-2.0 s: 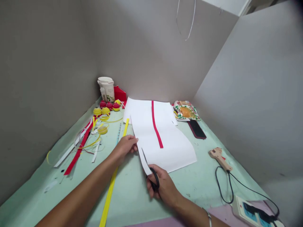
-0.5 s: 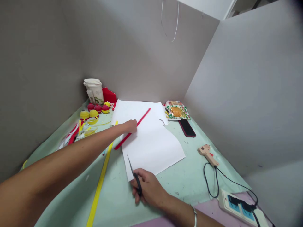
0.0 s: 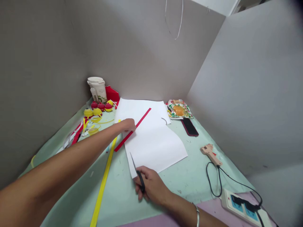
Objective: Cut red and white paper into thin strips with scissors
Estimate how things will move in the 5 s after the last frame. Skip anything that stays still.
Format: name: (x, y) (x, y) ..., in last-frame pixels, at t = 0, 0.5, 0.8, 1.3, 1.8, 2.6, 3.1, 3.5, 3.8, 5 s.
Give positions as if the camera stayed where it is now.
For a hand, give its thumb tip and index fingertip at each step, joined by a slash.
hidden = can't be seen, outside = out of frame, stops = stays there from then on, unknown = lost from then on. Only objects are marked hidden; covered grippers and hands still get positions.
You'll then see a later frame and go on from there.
red paper strip: (134, 129) (134, 120) (134, 113) (122, 133) stops
white paper sheet: (154, 147) (154, 147) (154, 147) (160, 139) (158, 141) stops
black-handled scissors: (138, 173) (138, 173) (139, 172) (148, 174) (144, 170) (144, 173) (143, 174) stops
right hand: (135, 179)/(132, 178) (135, 181)/(132, 178) (137, 180)/(133, 178) (141, 171)/(138, 168) (138, 171)/(135, 171) stops

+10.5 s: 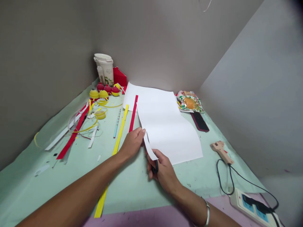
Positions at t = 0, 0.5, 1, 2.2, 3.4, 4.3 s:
right hand: (150, 158)/(146, 158) (150, 159)/(145, 156) (150, 159)/(144, 154) (149, 154)/(144, 153) stops

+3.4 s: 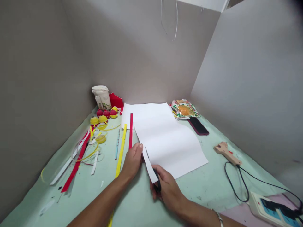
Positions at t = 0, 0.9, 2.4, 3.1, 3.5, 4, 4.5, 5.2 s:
black-handled scissors: (156, 175) (156, 174) (157, 181) (158, 183) stops

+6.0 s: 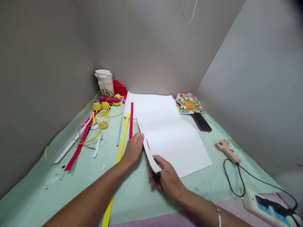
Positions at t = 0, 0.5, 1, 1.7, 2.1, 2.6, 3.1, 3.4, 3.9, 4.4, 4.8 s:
right hand: (152, 166)/(146, 163) (151, 165)/(145, 162) (151, 166)/(145, 163) (150, 161)/(146, 163) (151, 162)/(145, 163) (150, 163)/(144, 163) (150, 162)/(144, 163) (150, 162)/(144, 163) (150, 158)/(144, 161) stops

